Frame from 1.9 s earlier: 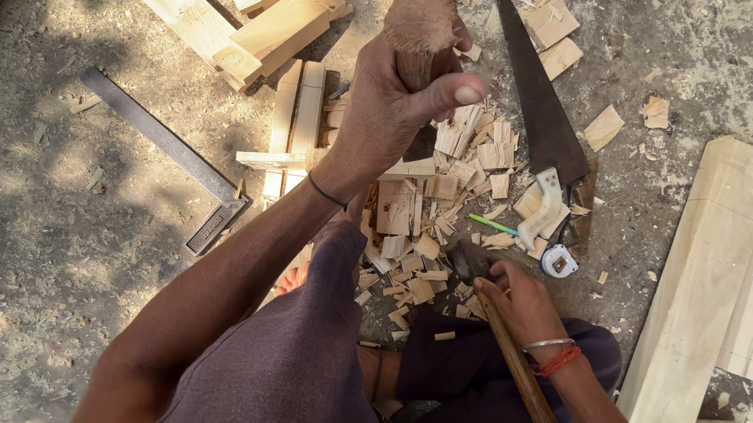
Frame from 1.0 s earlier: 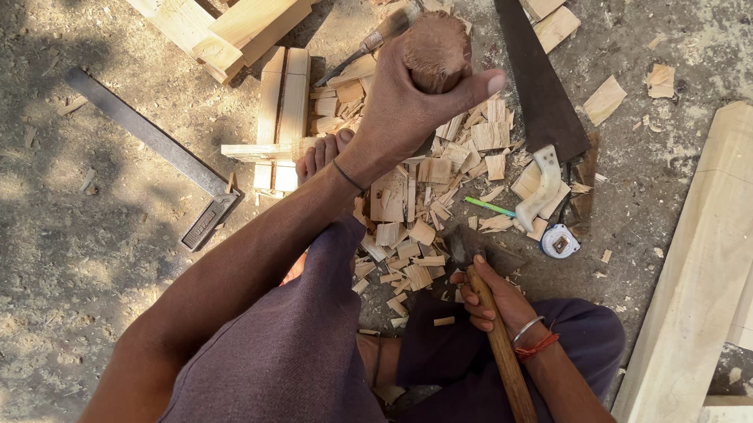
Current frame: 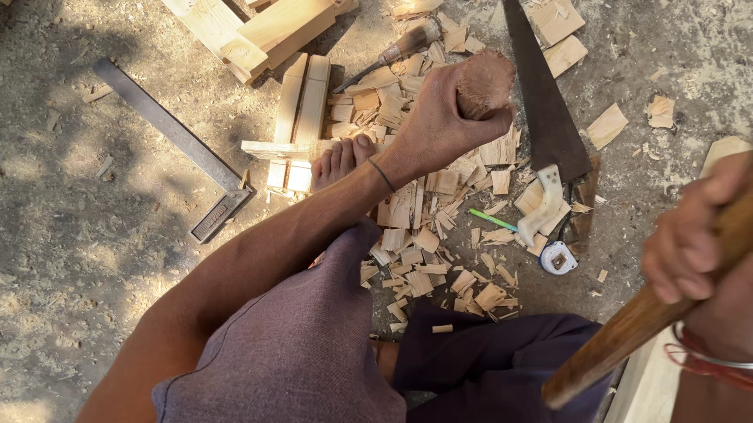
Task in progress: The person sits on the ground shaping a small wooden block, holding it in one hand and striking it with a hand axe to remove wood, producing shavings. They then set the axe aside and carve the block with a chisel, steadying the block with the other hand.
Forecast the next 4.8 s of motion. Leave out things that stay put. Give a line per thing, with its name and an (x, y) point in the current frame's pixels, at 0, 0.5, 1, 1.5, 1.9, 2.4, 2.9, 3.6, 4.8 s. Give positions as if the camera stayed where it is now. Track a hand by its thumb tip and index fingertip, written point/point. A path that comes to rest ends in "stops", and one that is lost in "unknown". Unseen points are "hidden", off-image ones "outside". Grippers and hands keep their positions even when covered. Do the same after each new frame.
wide chisel with thick wooden handle: (475, 103) (438, 133) (465, 85) (454, 83) (454, 86) (479, 105) (471, 126) (434, 172) (461, 142)
hand axe (adze) with wooden handle: (694, 270) (557, 186) (620, 252) (626, 275) (623, 278) (602, 256) (569, 179) (602, 251) (671, 268)
left hand: (512, 118)/(494, 106) (478, 147)/(466, 133) (510, 95)/(492, 86) (498, 93)/(477, 85) (500, 99)/(478, 87) (512, 122)/(499, 94) (509, 147)/(504, 102) (465, 194)/(459, 177) (501, 166)/(487, 144)
right hand: (515, 191)/(510, 208) (512, 175)/(536, 212) (584, 211)/(583, 238) (607, 241)/(599, 259) (608, 239)/(601, 260) (571, 220)/(572, 251) (532, 189)/(542, 188) (553, 222)/(557, 239) (636, 221)/(624, 252)

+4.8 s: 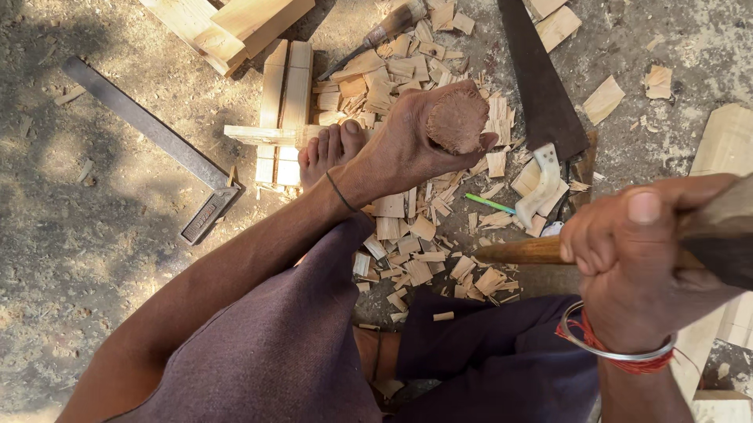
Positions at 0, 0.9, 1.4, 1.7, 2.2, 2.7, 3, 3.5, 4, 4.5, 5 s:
wide chisel with thick wooden handle: (454, 127) (440, 127) (432, 130) (457, 149) (458, 68) (450, 63) (444, 64) (442, 64) (457, 81) (435, 118) (436, 80)
hand axe (adze) with wooden handle: (676, 249) (556, 184) (523, 207) (588, 263) (601, 268) (606, 264) (606, 263) (607, 261) (611, 235) (511, 148) (583, 235)
left hand: (496, 150)/(481, 127) (474, 155)/(465, 136) (464, 158)/(458, 132) (484, 175)/(475, 152) (471, 45)/(483, 21) (503, 81)/(485, 46) (493, 80)/(475, 56) (493, 82)/(475, 45) (500, 97)/(478, 54) (482, 128)/(475, 94) (479, 90)/(454, 77)
right hand: (640, 201)/(627, 234) (508, 183)/(524, 173) (476, 203)/(492, 167) (539, 232)/(542, 248) (565, 231)/(564, 253) (582, 224)/(574, 250) (582, 220)/(575, 248) (580, 220)/(574, 245) (562, 197)/(576, 232) (491, 145)/(515, 157) (546, 201)/(551, 217)

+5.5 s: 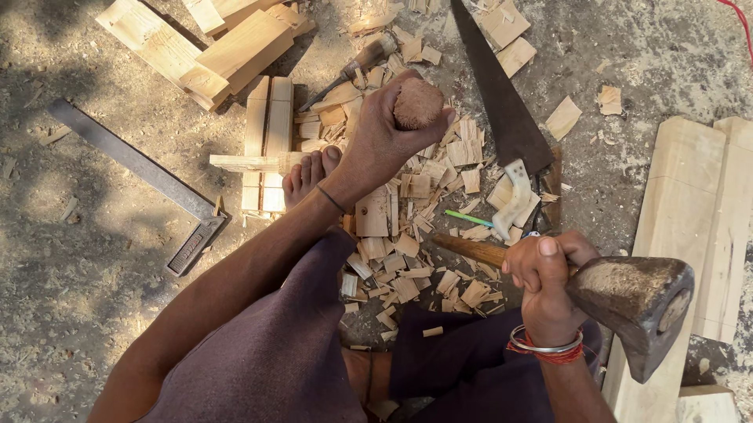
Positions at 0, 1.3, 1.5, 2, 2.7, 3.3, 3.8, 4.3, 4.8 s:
wide chisel with thick wooden handle: (414, 112) (295, 137) (301, 132) (424, 101) (428, 117) (412, 109) (398, 96) (409, 123) (404, 150)
hand axe (adze) with wooden handle: (571, 277) (581, 266) (578, 270) (576, 267) (584, 267) (666, 224) (508, 186) (633, 219) (483, 192)
wooden block with stepped tenon end: (300, 162) (332, 179) (332, 178) (324, 176) stops
left hand: (451, 117)/(431, 96) (346, 173)/(348, 153) (359, 157)/(371, 132) (429, 128)/(450, 73) (428, 140)/(449, 100) (433, 127)/(428, 101) (430, 112)/(419, 98) (438, 134)/(427, 117) (433, 169)/(433, 129)
right hand: (547, 240)/(545, 263) (558, 228)/(554, 254) (555, 228)/(552, 254) (557, 226)/(550, 255) (563, 229)/(557, 256) (703, 179)/(632, 239) (472, 175)/(485, 211) (670, 161)/(619, 222) (451, 202)/(482, 213)

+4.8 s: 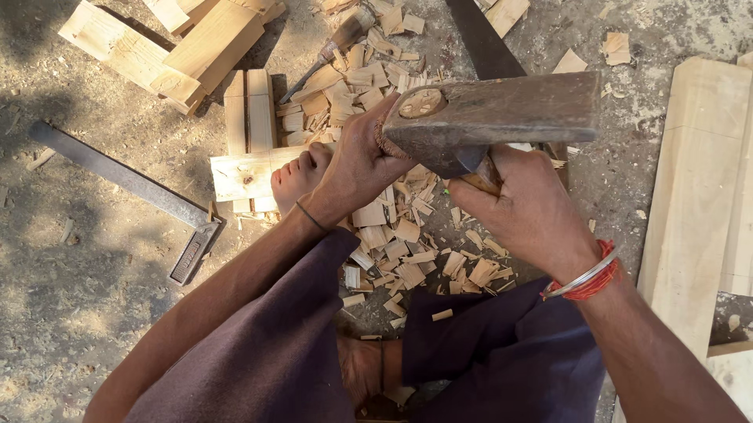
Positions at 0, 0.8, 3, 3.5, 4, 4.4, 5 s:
wide chisel with thick wooden handle: (392, 135) (394, 114) outside (374, 56) (309, 118) (423, 62) (606, 94)
hand axe (adze) with wooden handle: (480, 170) (571, 267) (654, 202) (584, 72) (522, 8) (441, 36) (441, 36)
left hand: (425, 151)/(421, 108) (407, 117)/(413, 89) (445, 15)/outside (391, 88)/(339, 80) (369, 52)/(347, 75) outside/(445, 1) outside/(431, 1)
right hand: (447, 185)/(481, 192) (538, 233)/(532, 249) (561, 195)/(599, 163) (510, 96)/(551, 77) (500, 24)/(519, 10) (392, 72)/(402, 88) (566, 92)/(593, 127)

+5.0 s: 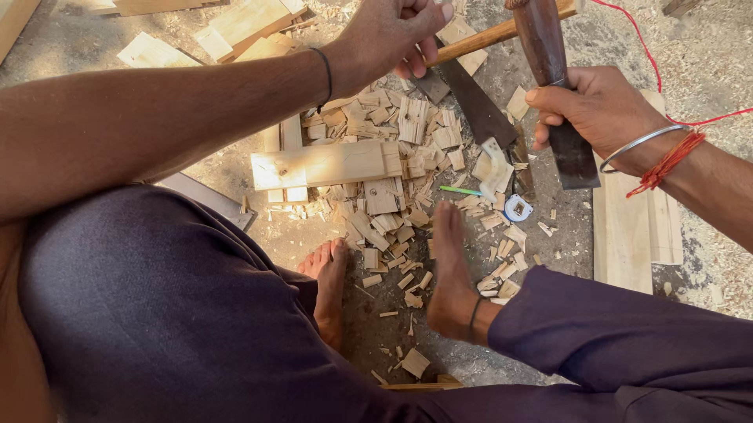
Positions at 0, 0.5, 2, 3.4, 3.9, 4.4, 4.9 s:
wide chisel with thick wooden handle: (557, 94) (510, 46) (498, 55) (437, 122) (438, 83) (454, 67) (458, 68)
wooden block with stepped tenon end: (327, 163) (327, 163) (327, 163) (323, 197) (312, 188) stops
left hand: (447, 13)/(434, 36) (394, 18)/(379, 42) (359, 93)/(347, 107) (324, 209)/(322, 174) (326, 203)/(319, 169) (323, 204)/(313, 164) (348, 200)/(319, 177)
right hand: (530, 94)/(551, 118) (478, 30)/(493, 51) outside/(496, 7) (430, 94)/(417, 112) (431, 61)/(420, 66) (465, 52)/(433, 55) (478, 57)/(447, 68)

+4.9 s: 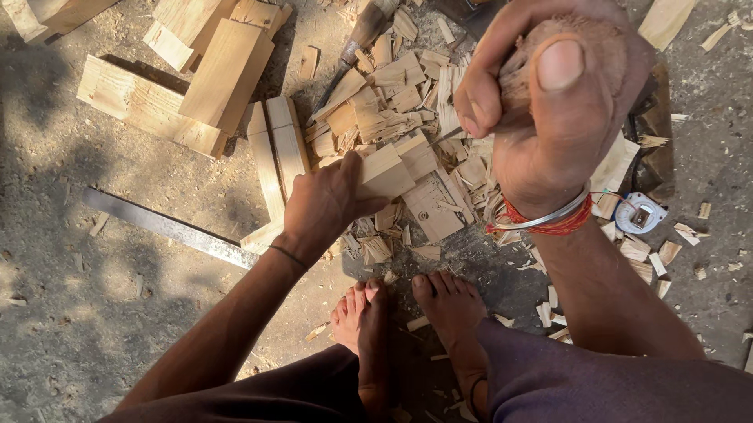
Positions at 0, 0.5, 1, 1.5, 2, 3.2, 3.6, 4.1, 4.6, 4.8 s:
wide chisel with thick wooden handle: (520, 88) (508, 102) (474, 109) (521, 94) (485, 109) (508, 95) (514, 90) (448, 117) (473, 103) (451, 111)
left hand: (388, 204)/(349, 177) (402, 201)/(357, 169) (407, 197)/(361, 164) (409, 197)/(363, 160) (408, 196)/(364, 160) (408, 197)/(360, 163) (405, 197)/(358, 163) (404, 196)/(360, 166) (400, 194)/(354, 166) (401, 199)/(358, 172)
right hand: (562, 79)/(500, 75) (544, 49)/(483, 49) (549, 54)/(493, 48) (568, 56)/(505, 54) (550, 55)/(499, 50) (556, 56)/(500, 69) (564, 18)/(492, 45) (490, 62)/(458, 81) (523, 70)/(478, 77) (497, 63)/(460, 55)

